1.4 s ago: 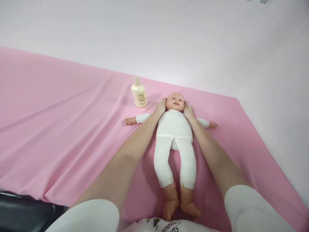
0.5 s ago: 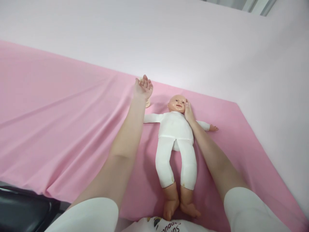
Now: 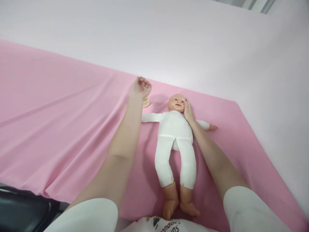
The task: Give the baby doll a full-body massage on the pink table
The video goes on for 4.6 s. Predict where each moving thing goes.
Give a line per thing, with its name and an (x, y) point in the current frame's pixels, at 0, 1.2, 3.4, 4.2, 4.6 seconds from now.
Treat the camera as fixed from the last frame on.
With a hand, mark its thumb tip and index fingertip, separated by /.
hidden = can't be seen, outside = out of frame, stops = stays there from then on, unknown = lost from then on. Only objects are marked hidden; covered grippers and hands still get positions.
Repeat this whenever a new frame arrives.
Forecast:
left hand: (139, 77)/(140, 79) (142, 76)/(139, 80) (187, 119)/(189, 116) (177, 128)/(182, 120) (176, 129)/(183, 124)
right hand: (186, 101)/(184, 97) (186, 101)/(184, 97) (171, 134)/(168, 123) (175, 120)/(174, 109) (172, 120)/(168, 116)

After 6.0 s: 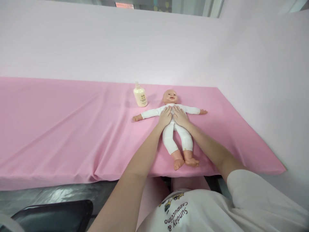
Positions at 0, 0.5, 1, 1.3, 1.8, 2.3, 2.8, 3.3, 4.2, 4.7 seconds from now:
left hand: (170, 113)/(172, 107) (170, 113)/(167, 107) (168, 113)/(165, 108) (168, 115)/(170, 109) (163, 112)/(164, 108) (153, 112)/(152, 109) (154, 113)/(153, 110) (155, 113)/(152, 110) (201, 154)/(204, 152) (171, 111)/(176, 110)
right hand: (174, 115)/(172, 107) (175, 110)/(180, 105) (173, 116)/(177, 108) (169, 115)/(166, 108) (174, 110)/(175, 105) (186, 107)/(188, 107) (162, 130)/(157, 125) (162, 136)/(157, 131) (177, 108)/(175, 104) (164, 126)/(158, 119)

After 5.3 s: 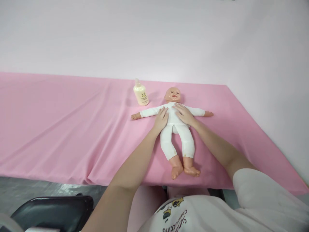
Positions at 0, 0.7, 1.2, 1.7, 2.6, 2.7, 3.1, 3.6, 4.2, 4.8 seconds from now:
left hand: (166, 113)/(167, 108) (151, 113)/(145, 106) (139, 104)/(141, 104) (155, 107)/(147, 104) (158, 112)/(162, 103) (158, 113)/(162, 103) (156, 109)/(151, 103) (157, 110)/(149, 100) (159, 112)/(162, 102) (159, 112)/(162, 101)
right hand: (176, 112)/(172, 106) (199, 107)/(196, 108) (205, 105)/(215, 103) (192, 106)/(204, 97) (188, 110)/(183, 102) (187, 111)/(181, 105) (189, 105)/(195, 99) (187, 106)/(192, 95) (189, 112)/(181, 103) (189, 112)/(181, 103)

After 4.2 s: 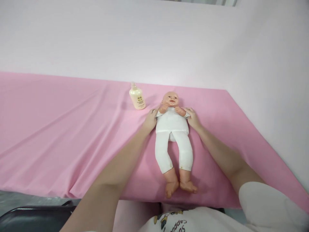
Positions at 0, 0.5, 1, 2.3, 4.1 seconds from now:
left hand: (156, 117)/(160, 106) (156, 117)/(160, 106) (156, 117)/(159, 106) (152, 109)/(149, 101) (148, 108)/(138, 102)
right hand: (188, 117)/(180, 108) (188, 117)/(179, 108) (187, 116)/(181, 107) (187, 110)/(191, 100) unknown

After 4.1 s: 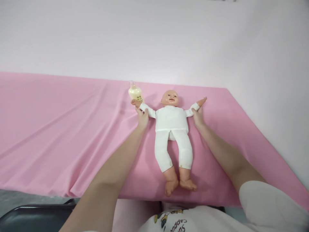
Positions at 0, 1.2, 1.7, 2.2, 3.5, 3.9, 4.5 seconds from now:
left hand: (147, 107)/(137, 101) (153, 110)/(145, 100) (145, 109)/(139, 103) (146, 106)/(137, 100) (148, 107)/(143, 100) (142, 107)/(135, 102) (152, 108)/(145, 98)

